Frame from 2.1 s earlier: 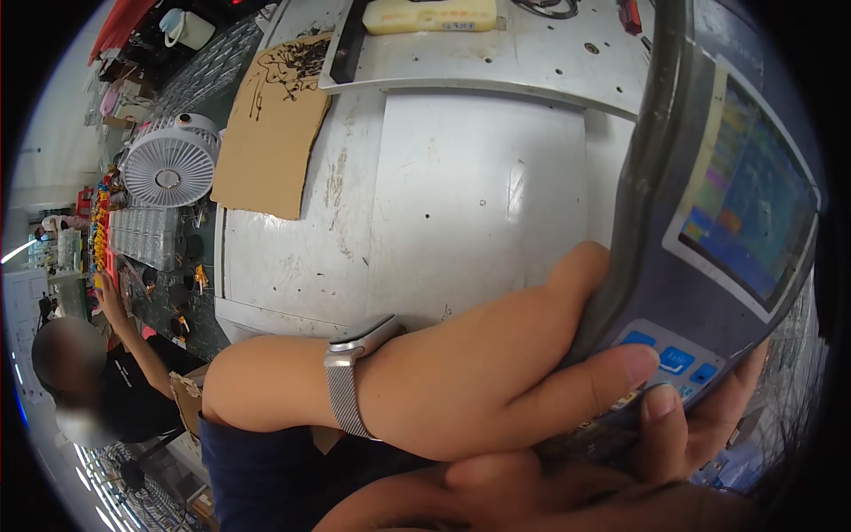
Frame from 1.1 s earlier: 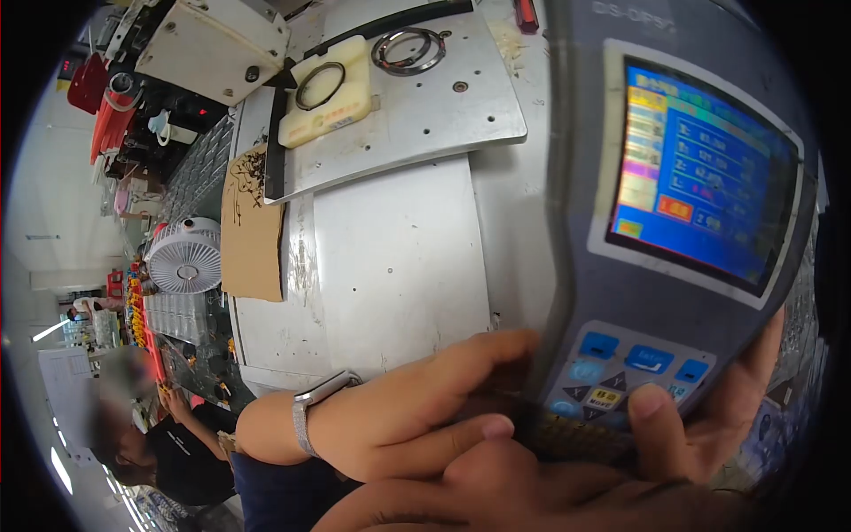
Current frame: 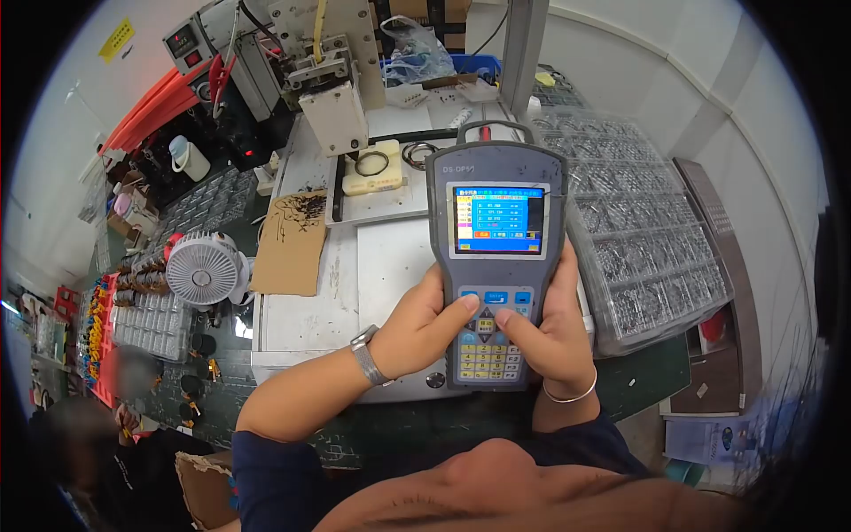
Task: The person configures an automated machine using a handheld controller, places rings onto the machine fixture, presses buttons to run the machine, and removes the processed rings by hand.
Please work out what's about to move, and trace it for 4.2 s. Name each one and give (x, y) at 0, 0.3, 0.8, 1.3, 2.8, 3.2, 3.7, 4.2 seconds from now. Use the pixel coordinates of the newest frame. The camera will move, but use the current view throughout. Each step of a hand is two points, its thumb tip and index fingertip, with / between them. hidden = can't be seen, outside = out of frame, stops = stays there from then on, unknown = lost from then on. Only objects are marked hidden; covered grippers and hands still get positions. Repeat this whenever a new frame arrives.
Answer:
gray handheld controller: (496, 263) (498, 264) (494, 255) (491, 238) stops
left hand: (470, 303)/(476, 263) (470, 303)/(475, 264) (473, 307)/(474, 266) (470, 304)/(470, 272) (468, 307)/(468, 274) (474, 335)/(474, 273) (474, 338)/(478, 276) (475, 309)/(483, 272)
right hand: (503, 314)/(542, 223) (505, 313)/(544, 224) (492, 322)/(541, 224) (488, 320)/(538, 233) (501, 331)/(545, 228) (510, 330)/(546, 231) stops

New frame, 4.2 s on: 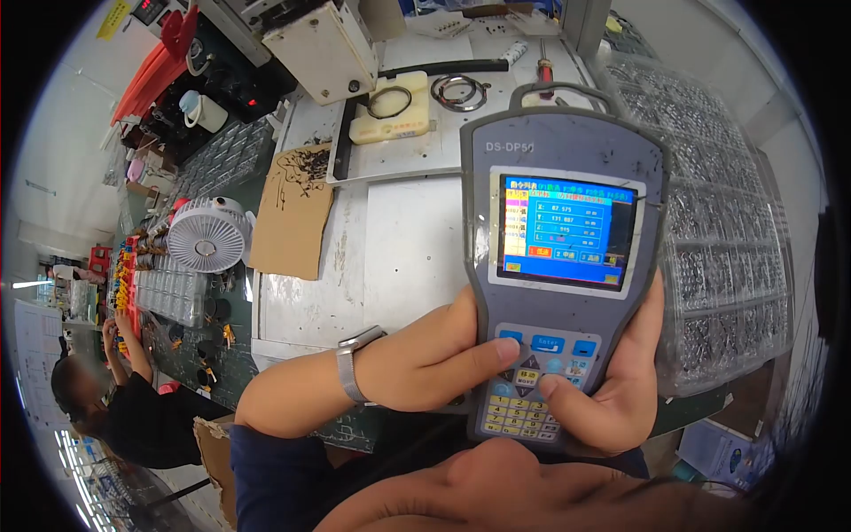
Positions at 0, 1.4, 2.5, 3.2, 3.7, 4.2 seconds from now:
gray handheld controller: (556, 273) (553, 305) (557, 379) (687, 393) (664, 463) (664, 463)
stained cardboard sheet: (291, 211) (291, 211) (291, 211) (291, 211) (291, 211) (308, 197)
left hand: (513, 354)/(532, 287) (512, 347)/(530, 279) (501, 381)/(538, 302) (489, 416)/(489, 412) (403, 313)/(407, 282) (321, 226)/(264, 164)
right hand: (554, 381)/(626, 241) (559, 377)/(636, 239) (584, 414)/(662, 305) (692, 403)/(703, 403) (495, 454)/(490, 448) (468, 408)/(451, 398)

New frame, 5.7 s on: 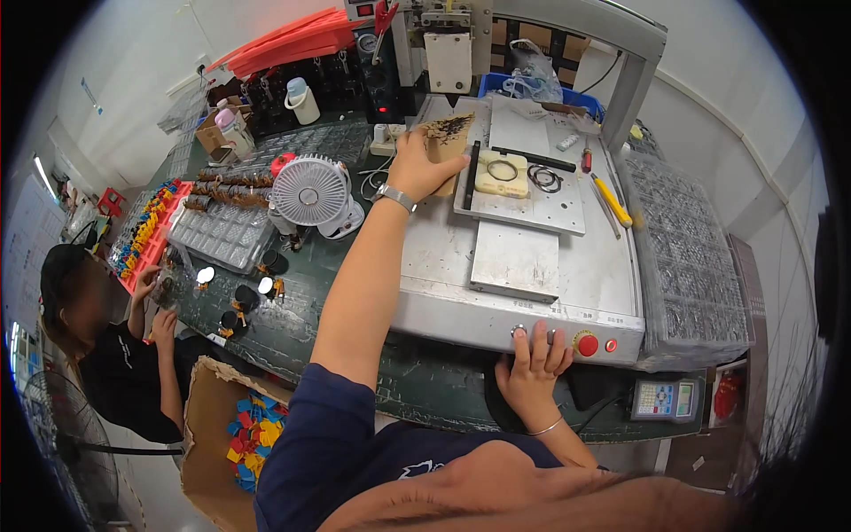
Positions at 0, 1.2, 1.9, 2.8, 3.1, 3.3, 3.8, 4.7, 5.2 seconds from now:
stained cardboard sheet: (444, 149) (435, 142) (430, 175) (420, 178) stops
dark metal ring: (548, 181) (548, 181) (548, 181) (554, 160) (525, 173) (524, 178) (513, 209) (505, 210) (545, 176)
left hand: (463, 162)/(419, 129) (454, 150)/(405, 129) (450, 184)/(409, 150) (475, 176)/(463, 140) (502, 178)/(510, 181) (500, 176)/(510, 184) (507, 199)/(499, 200) (493, 199)/(489, 188) (504, 180)/(482, 168)
right hand: (509, 359)/(515, 333) (530, 374)/(545, 346) (611, 324)/(612, 301) (555, 158)/(559, 156) (538, 163)/(534, 171) (535, 167)/(533, 174) (526, 209)/(508, 197) (500, 232)/(498, 197) (536, 191)/(541, 173)

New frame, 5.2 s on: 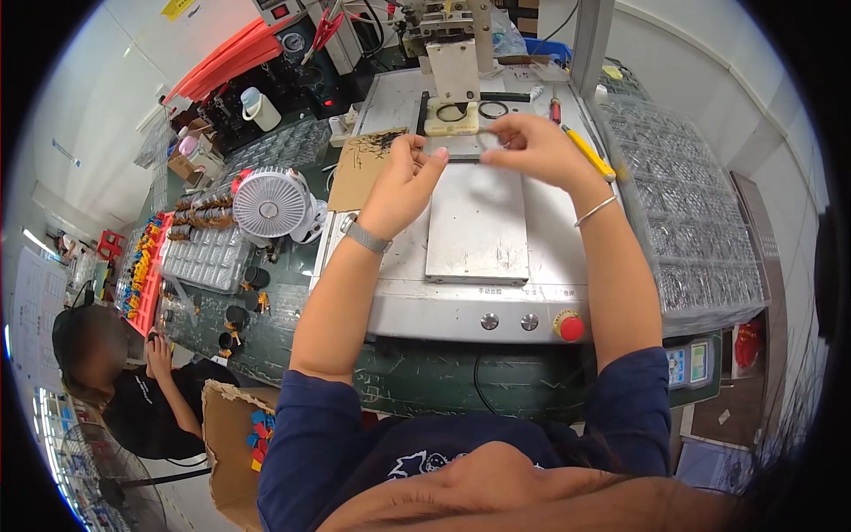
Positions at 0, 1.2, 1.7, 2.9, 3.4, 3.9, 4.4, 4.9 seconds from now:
dark metal ring: (451, 113) (451, 113) (451, 113) (419, 238) (381, 285) (385, 341) (289, 357) (264, 360)
dark metal ring: (492, 141) (507, 125) (510, 127) (453, 155) (452, 154) (452, 153) (449, 154) (448, 143)
left hand: (443, 155)/(422, 145) (445, 162)/(427, 146) (430, 161)/(410, 140) (432, 258)/(317, 214) (408, 296)/(252, 316) (420, 333)/(252, 445) (262, 323)/(207, 327) (291, 258)/(243, 247)
right hand: (483, 160)/(491, 136) (496, 126)/(512, 132) (495, 132)/(519, 130) (448, 172)/(452, 139) (446, 167)/(445, 139) (446, 162)/(445, 138) (451, 169)/(452, 135) (442, 206)/(433, 159)

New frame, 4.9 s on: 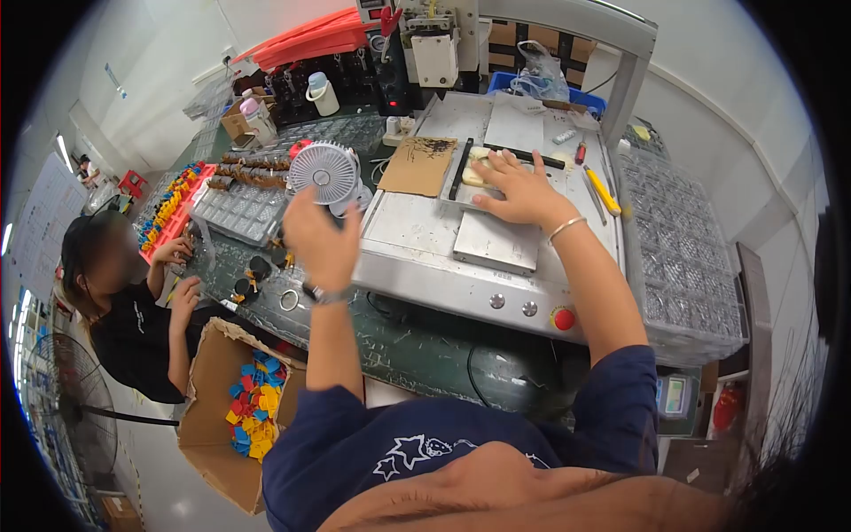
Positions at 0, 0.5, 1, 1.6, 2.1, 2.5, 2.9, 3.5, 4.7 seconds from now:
dark metal ring: (490, 157) (492, 148) (494, 140) stops
dark metal ring: (527, 148) (527, 148) (527, 148) (527, 148) (527, 148) (527, 148) (520, 171) (516, 159) (509, 154)
left hand: (351, 207)/(314, 187) (523, 202)/(505, 153) (522, 203)/(519, 157) (519, 205)/(519, 162) (518, 207)/(520, 167) (520, 236)/(523, 220) (526, 222)/(528, 211) (500, 152)/(504, 159) (514, 176)/(515, 167)
right hand: (478, 201)/(477, 165) (587, 331)/(604, 306) (540, 174)/(461, 197) outside outside (535, 143)/(541, 127) (524, 187)/(527, 176) (525, 151)/(524, 154) (513, 159)/(506, 148)

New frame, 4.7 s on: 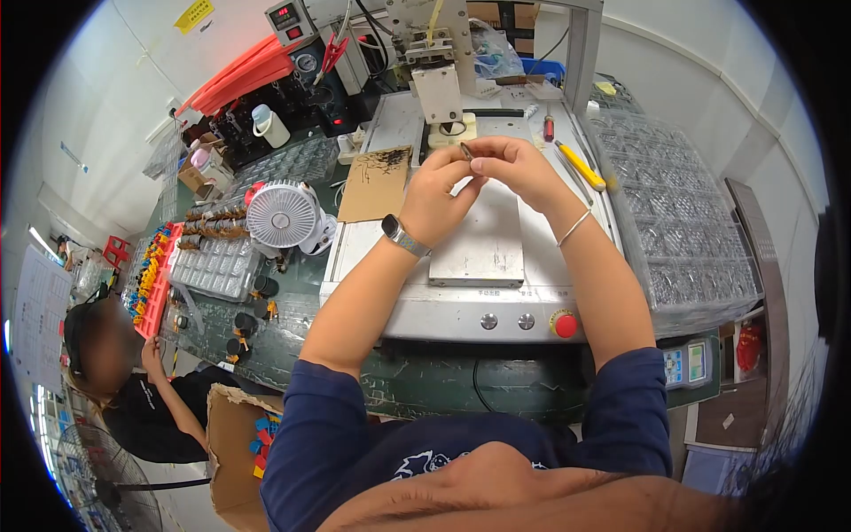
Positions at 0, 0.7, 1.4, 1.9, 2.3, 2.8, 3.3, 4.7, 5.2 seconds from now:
dark metal ring: (452, 128) (452, 128) (452, 128) (447, 148) (441, 174) (428, 232) (393, 283) (271, 376) (271, 376)
dark metal ring: (467, 154) (499, 128) (503, 132) (504, 133) (494, 149) (448, 173) hidden (449, 165) (449, 165)
clear plastic tray cover: (674, 215) (674, 215) (674, 215) (674, 215) (674, 215) (674, 215) (674, 215) (698, 244) (725, 150)
left hand: (478, 180)/(477, 170) (557, 403)/(612, 402) outside (483, 168)/(447, 148) (466, 170)/(418, 132) (441, 259)/(330, 184) (408, 309)/(251, 239) (412, 196)/(387, 160) (399, 204)/(380, 176)
right hand: (472, 161)/(463, 148) (499, 118)/(497, 130) (500, 119)/(498, 132) (492, 129)/(497, 125) (481, 155)/(494, 134) (446, 178)/(448, 158) (434, 196)/(432, 158) (639, 299)/(662, 291) (773, 174)/(769, 198)

